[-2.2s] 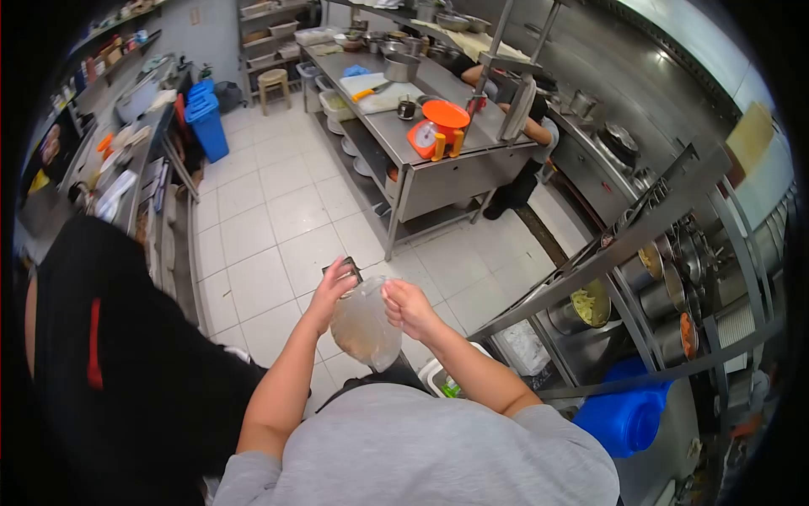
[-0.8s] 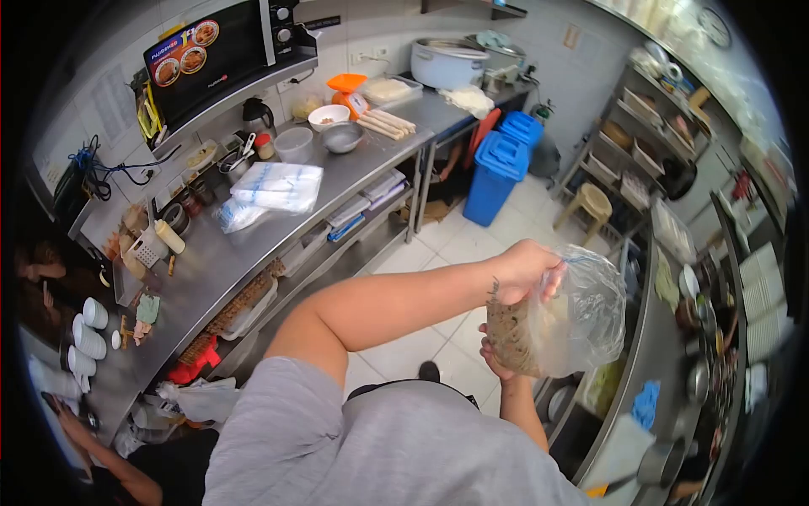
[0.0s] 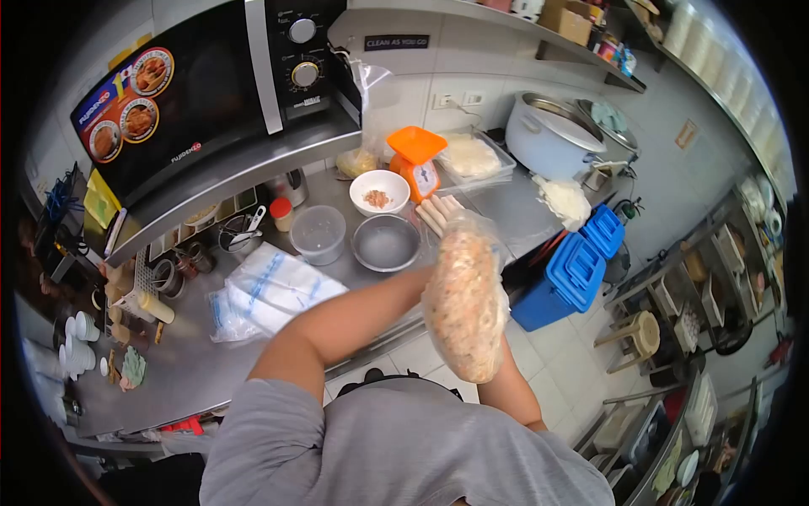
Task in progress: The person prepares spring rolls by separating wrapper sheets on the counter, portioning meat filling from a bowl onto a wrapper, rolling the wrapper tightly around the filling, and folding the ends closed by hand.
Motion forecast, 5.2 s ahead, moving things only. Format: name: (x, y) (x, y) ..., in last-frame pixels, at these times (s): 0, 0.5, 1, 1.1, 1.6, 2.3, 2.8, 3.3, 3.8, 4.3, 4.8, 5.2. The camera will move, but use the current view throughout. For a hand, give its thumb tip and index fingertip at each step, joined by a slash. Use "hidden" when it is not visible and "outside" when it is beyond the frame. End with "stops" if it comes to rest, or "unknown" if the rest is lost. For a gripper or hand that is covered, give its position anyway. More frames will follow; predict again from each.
clear plastic bag: (465, 299) (423, 143) (403, 124) (399, 125) (447, 83) (441, 138) (521, 181) (559, 159) (568, 131) (563, 205) outside outside
left hand: (494, 263)/(502, 268) (393, 172)/(393, 165) (364, 181)/(360, 175) (365, 179)/(364, 173) (423, 104)/(423, 95) (418, 265)/(403, 255) (477, 198)/(467, 191) (517, 184)/(511, 168) (517, 163)/(505, 128) (476, 257)/(442, 215) outside outside
right hand: (471, 273)/(454, 260) (430, 184)/(410, 186) (390, 179)/(380, 171) (377, 184)/(366, 178) (397, 142)/(392, 136) (452, 118)/(443, 115) (532, 189)/(529, 186) (522, 171)/(506, 171) (528, 161)/(528, 154) (494, 171)/(490, 161) outside (245, 502)/(252, 503)

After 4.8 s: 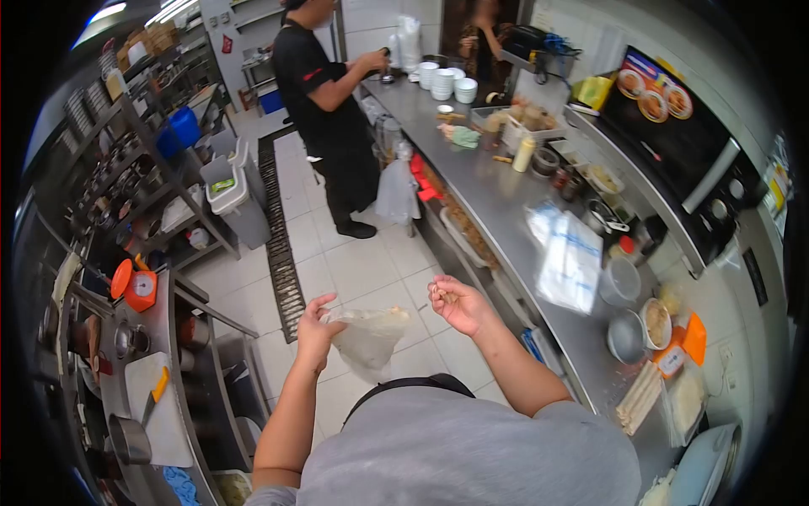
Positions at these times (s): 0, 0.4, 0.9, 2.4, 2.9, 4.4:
clear plastic bag: (369, 339) (271, 281) (226, 219) (216, 163) hidden hidden
left hand: (342, 327)/(331, 297) (248, 266)/(246, 260) (223, 202)/(220, 200) (428, 315)/(427, 330) (366, 265)/(370, 263) (649, 418)/(647, 412)
right hand: (443, 283)/(439, 279) (397, 220)/(397, 227) (340, 180)/(339, 183) (413, 361)/(417, 357) (552, 458)/(555, 452) (684, 401)/(683, 400)

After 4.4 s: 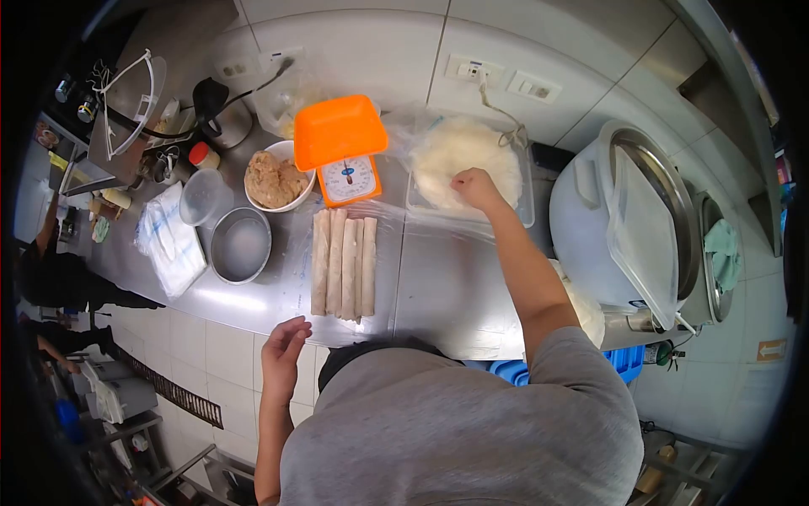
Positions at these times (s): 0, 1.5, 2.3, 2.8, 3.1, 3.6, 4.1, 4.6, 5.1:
round spring roll wrapper: (465, 162) (561, 160) (461, 296) (452, 292) stops
portion of meat filling: hidden hidden hidden hidden hidden hidden (270, 176) (340, 130) (337, 131)
left hand: (304, 332)/(304, 320) (347, 320)/(349, 308) (405, 263)/(403, 256) (410, 301)/(418, 275) (415, 313)/(423, 285) (280, 340)/(274, 318) (226, 325)/(222, 306) (218, 309)/(217, 292) (218, 314)/(217, 296)
right hand: (453, 184)/(452, 183) (617, 63)/(622, 56) (507, 257)/(508, 251) (483, 312)/(484, 296) (478, 207)/(475, 197) (329, 214)/(329, 197) (269, 189)/(261, 177) (332, 124)/(337, 115) (262, 170)/(261, 162)

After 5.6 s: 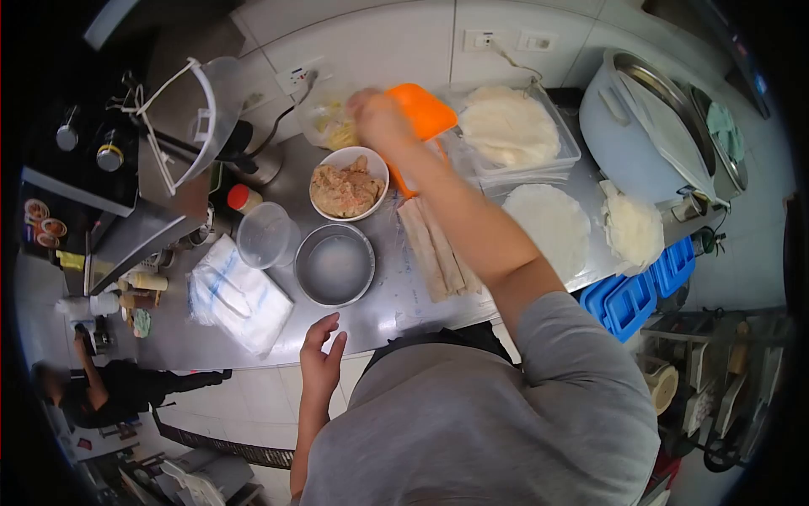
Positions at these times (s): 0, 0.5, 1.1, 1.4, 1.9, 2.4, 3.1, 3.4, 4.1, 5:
portion of meat filling: (398, 122) (398, 122) (537, 213) (542, 247) (541, 252) (547, 246) (547, 246) (554, 245) (568, 242) (560, 242)
left hand: (344, 335)/(336, 316) (340, 323)/(334, 305) (440, 298)/(435, 274) (541, 259)/(541, 238) (534, 262)/(536, 238) (438, 223)/(427, 203) (532, 246)/(535, 237) (557, 245)/(560, 240) (564, 246)/(563, 240) (432, 203)/(429, 199)
right hand: (362, 115)/(349, 106) (393, 109)/(379, 96) (540, 222)/(528, 205) (549, 254)/(546, 244) (550, 259)/(540, 238) (572, 226)/(568, 213) (580, 244)/(577, 234) (576, 240)/(572, 226) (572, 242)/(568, 237) (582, 240)/(582, 228)

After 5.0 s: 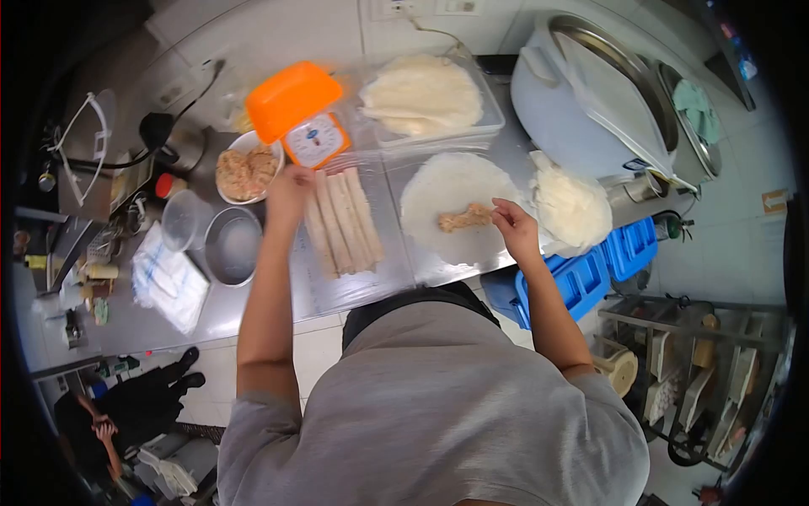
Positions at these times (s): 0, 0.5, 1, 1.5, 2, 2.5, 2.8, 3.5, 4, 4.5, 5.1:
portion of meat filling: (465, 218) (443, 224) (431, 226) (448, 223) (469, 221) (484, 215) (490, 215) (494, 218) (456, 223) (447, 224) (450, 226)
left hand: (313, 181)/(312, 177) (448, 233)/(444, 215) (424, 238)/(423, 221) (439, 225)/(436, 214) (465, 225)/(463, 216) (488, 217)/(482, 210) (494, 221)/(491, 210) (496, 223)/(496, 211) (448, 230)/(444, 217) (434, 233)/(431, 220) (441, 230)/(440, 221)
right hand: (494, 216)/(495, 202) (454, 227)/(443, 204) (438, 229)/(424, 204) (459, 223)/(455, 210) (477, 228)/(471, 218) (497, 218)/(492, 209) (506, 219)/(501, 210) (520, 221)/(515, 207) (459, 228)/(457, 223) (447, 230)/(445, 224) (456, 231)/(447, 214)

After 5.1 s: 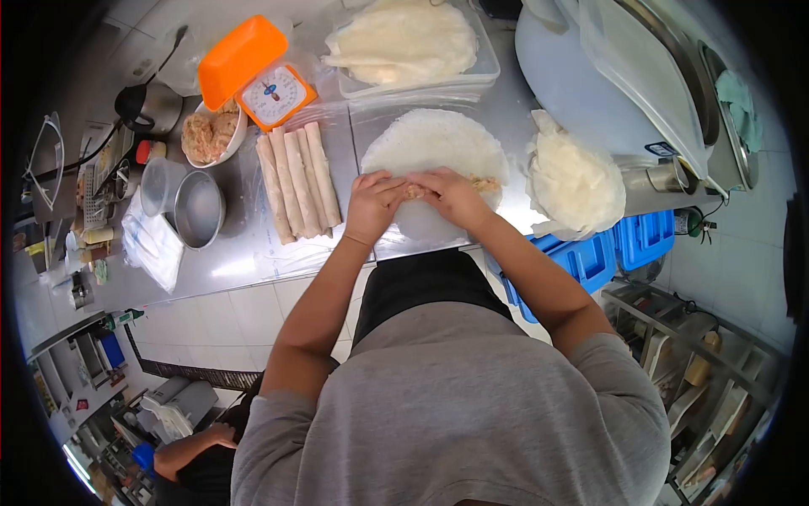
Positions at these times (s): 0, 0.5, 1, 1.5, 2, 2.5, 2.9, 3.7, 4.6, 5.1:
portion of meat filling: (418, 191) (443, 189) (452, 189) (449, 189) (456, 190) (453, 186) (476, 186) (447, 188) (431, 187) hidden
left hand: (405, 195)/(405, 185) (435, 195)/(435, 184) (465, 195)/(463, 181) (486, 192)/(485, 179) (508, 195)/(508, 182) (413, 198)/(408, 182) (426, 199)/(436, 185) (402, 223)/(402, 216) (407, 201)/(403, 190) (407, 135)/(427, 129)
right hand: (423, 198)/(412, 177) (461, 195)/(457, 181) (479, 195)/(477, 181) (500, 191)/(498, 177) (518, 176)/(519, 144) (516, 174)/(513, 145) (468, 194)/(461, 186) (495, 219)/(487, 206) (441, 193)/(444, 176) (366, 217)/(371, 196)

